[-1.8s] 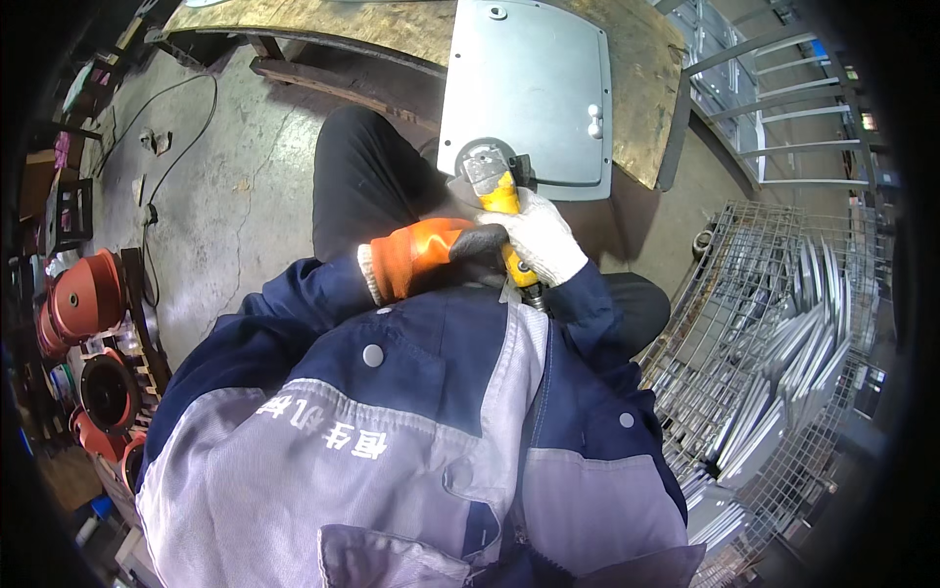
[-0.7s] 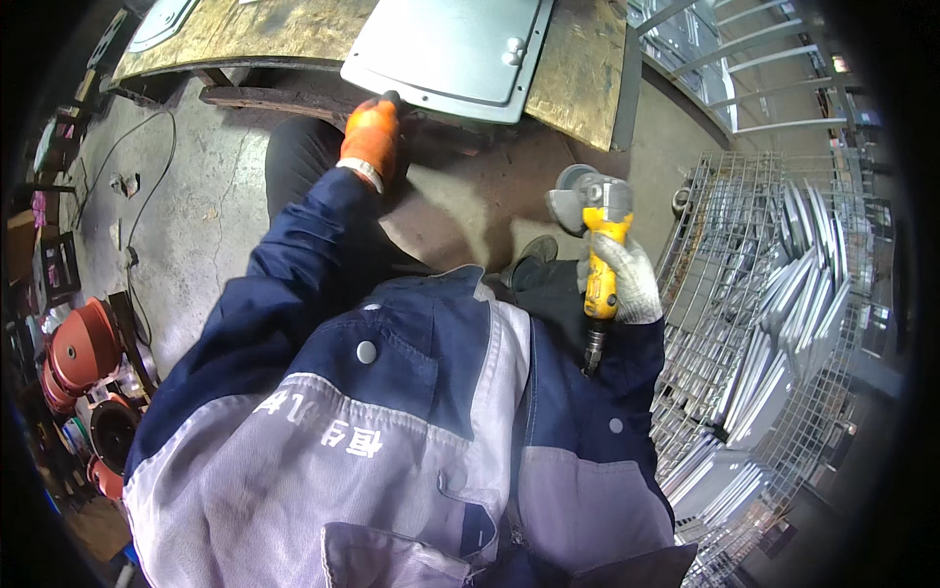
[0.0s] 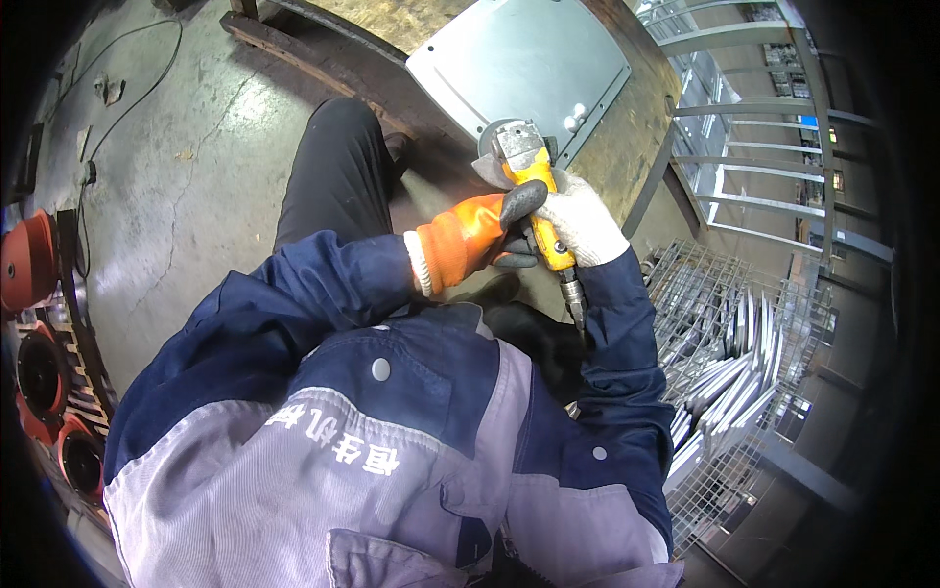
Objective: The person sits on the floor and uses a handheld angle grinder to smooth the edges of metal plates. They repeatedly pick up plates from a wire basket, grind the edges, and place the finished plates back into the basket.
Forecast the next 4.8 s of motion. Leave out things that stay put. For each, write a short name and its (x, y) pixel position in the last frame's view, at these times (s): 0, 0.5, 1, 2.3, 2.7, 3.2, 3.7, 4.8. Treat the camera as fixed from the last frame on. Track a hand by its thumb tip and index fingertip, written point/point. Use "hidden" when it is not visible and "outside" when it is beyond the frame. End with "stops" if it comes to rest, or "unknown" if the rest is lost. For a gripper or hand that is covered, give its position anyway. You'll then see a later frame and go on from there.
yellow angle grinder: (535, 185) (488, 155) (423, 130) (600, 319) (595, 338) (580, 323) (557, 299) (510, 228)
grey metal cover plate: (520, 76) (520, 76) (520, 76) (569, 115) (551, 114) (509, 87) (518, 101) (518, 101)
left hand: (533, 188)/(554, 209) (484, 170)/(502, 198) (399, 136)/(427, 150) (537, 212)/(539, 214) (485, 173)/(490, 177) (425, 94)/(428, 120) (344, 16)/(356, 25) (495, 256)/(506, 268)
right hand: (530, 194)/(519, 182) (482, 160)/(473, 148) (419, 131)/(422, 128) (593, 325)/(592, 316) (590, 338)/(587, 333) (572, 323)/(571, 314) (543, 303)/(543, 294) (493, 227)/(497, 215)

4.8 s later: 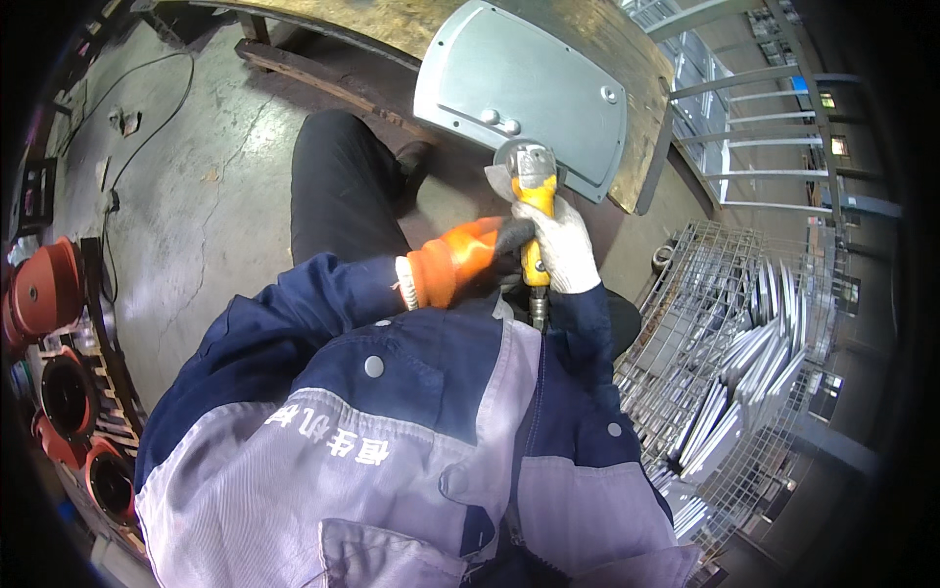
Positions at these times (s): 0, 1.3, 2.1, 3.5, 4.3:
yellow angle grinder: (535, 203) (530, 198) (499, 198) (614, 305) (596, 283)
grey metal cover plate: (523, 97) (523, 97) (523, 97) (506, 95) outside
left hand: (525, 224)/(535, 239) (527, 275)/(537, 241) (485, 283)/(498, 250) (498, 122)/(500, 132) (380, 10)/outside
right hand: (519, 204)/(521, 196) (517, 211)/(515, 194) (476, 200)/(489, 198) (616, 306)/(606, 294) (594, 283)/(587, 278)

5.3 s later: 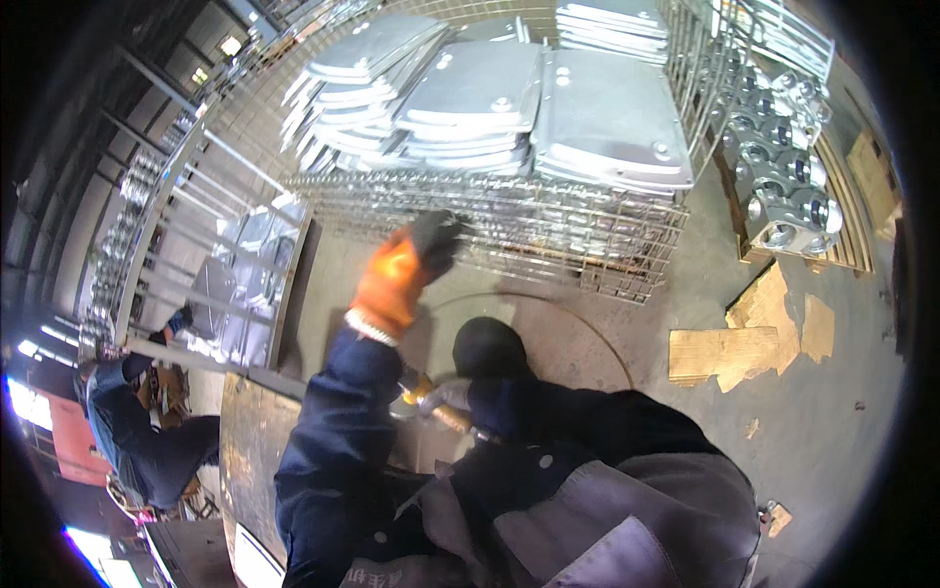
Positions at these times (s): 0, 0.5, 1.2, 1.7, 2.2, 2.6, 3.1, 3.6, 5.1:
yellow angle grinder: (426, 400) (449, 402) (476, 403) (414, 390) (341, 454) (323, 521) (341, 514) (348, 461) (365, 446)
grey metal cover plate: (609, 118) (622, 105) (479, 218) (255, 466) (291, 488) stops
left hand: (432, 245)/(441, 225) (566, 138)/(576, 158) (391, 243)/(405, 228) (291, 495)/(284, 488) (345, 514)/(350, 500) (325, 537)/(329, 511) (344, 533)/(342, 508) (347, 475)/(365, 455) (374, 471)/(383, 455)
right hand: (434, 410)/(436, 418) (472, 392)/(470, 398) (445, 383)/(445, 387) (414, 395)/(412, 395) (348, 461)/(348, 458) (331, 523)/(332, 518) (354, 515)/(351, 510) (353, 462)/(352, 462) (371, 457)/(371, 448)

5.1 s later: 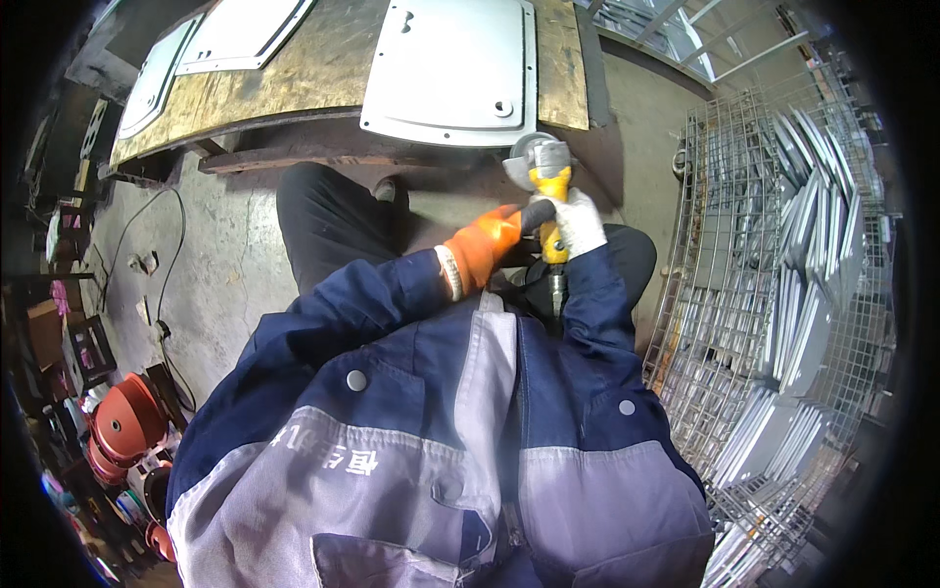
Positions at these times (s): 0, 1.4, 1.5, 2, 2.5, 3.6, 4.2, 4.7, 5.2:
yellow angle grinder: (551, 191) (497, 185) (465, 164) (397, 142) (454, 136) (391, 159) (436, 161) (479, 160) (582, 180)
left hand: (525, 209)/(535, 211) (303, 133)/(325, 124) (351, 163)/(379, 152) (384, 155)/(412, 156) (448, 145)/(466, 151) (391, 170)/(413, 176) (432, 172)/(448, 175) (487, 167)/(494, 170) (422, 110)/(438, 114)
right hand: (535, 198)/(539, 192) (488, 201)/(485, 193) (454, 179)/(457, 174) (395, 155)/(397, 150) (439, 146)/(443, 141) (384, 174)/(387, 165) (420, 181)/(434, 168) (464, 174)/(472, 164) (563, 184)/(569, 183)

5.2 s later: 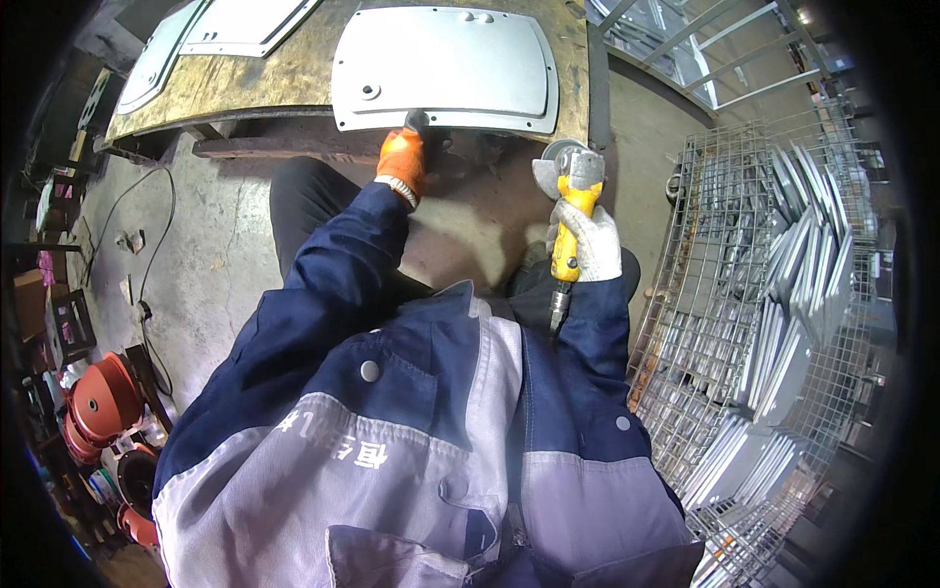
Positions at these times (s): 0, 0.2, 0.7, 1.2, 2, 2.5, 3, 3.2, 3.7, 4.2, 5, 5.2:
yellow angle grinder: (576, 203) (557, 220) (430, 188) (486, 209) (473, 176) (542, 196) (587, 255) (577, 253) (437, 185) (440, 182) (400, 197) (367, 198)
grey metal cover plate: (444, 68) (427, 80) (414, 85) (414, 85) (414, 85) (414, 85) (417, 107) (440, 113) (428, 81) stops
left hand: (422, 116)/(438, 121) (419, 135)/(406, 131) (393, 192)/(435, 205) (486, 259)/(496, 234) (475, 176)/(484, 192) (484, 168)/(501, 189) (417, 182)/(418, 177) (377, 146)/(388, 147) (376, 203)/(404, 202) (433, 194)/(449, 215) (395, 209)/(428, 220) (380, 230)/(390, 210)
right hand: (557, 205)/(562, 204) (539, 223)/(545, 220) (416, 203)/(426, 198) (475, 223)/(479, 216) (460, 180)/(459, 175) (528, 197)/(527, 195) (578, 258)/(573, 250) (570, 262)/(563, 250) (424, 195)/(427, 193) (432, 192)/(434, 187) (404, 208)/(393, 203) (370, 205)/(383, 199)

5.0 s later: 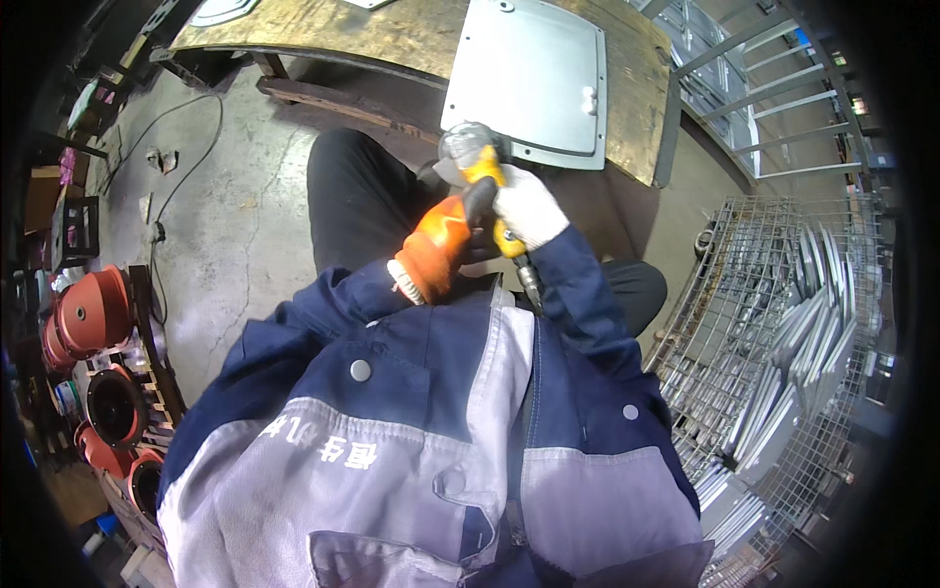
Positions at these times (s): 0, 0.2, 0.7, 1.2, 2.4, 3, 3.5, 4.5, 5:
yellow angle grinder: (485, 179) (452, 171) (554, 212) (644, 255) (486, 162) (508, 161) (620, 192) (441, 127) (528, 180)
grey metal cover plate: (526, 79) (526, 79) (526, 79) (532, 82) (517, 68) (517, 68) (522, 68) (486, 81) (486, 81)
left hand: (483, 188)/(506, 208) (470, 202)/(476, 188) (566, 218)/(562, 233) (538, 184)/(546, 165) (452, 170)/(476, 175) (507, 173)/(515, 173) (511, 163)/(524, 150) (432, 143)/(459, 133) (519, 191)/(543, 202)
right hand: (483, 191)/(471, 184) (448, 179)/(458, 178) (542, 213)/(542, 209) (636, 250)/(630, 248) (471, 181)/(473, 173) (495, 177)/(495, 167) (599, 191)/(604, 190) (428, 133)/(434, 129) (512, 185)/(513, 172)

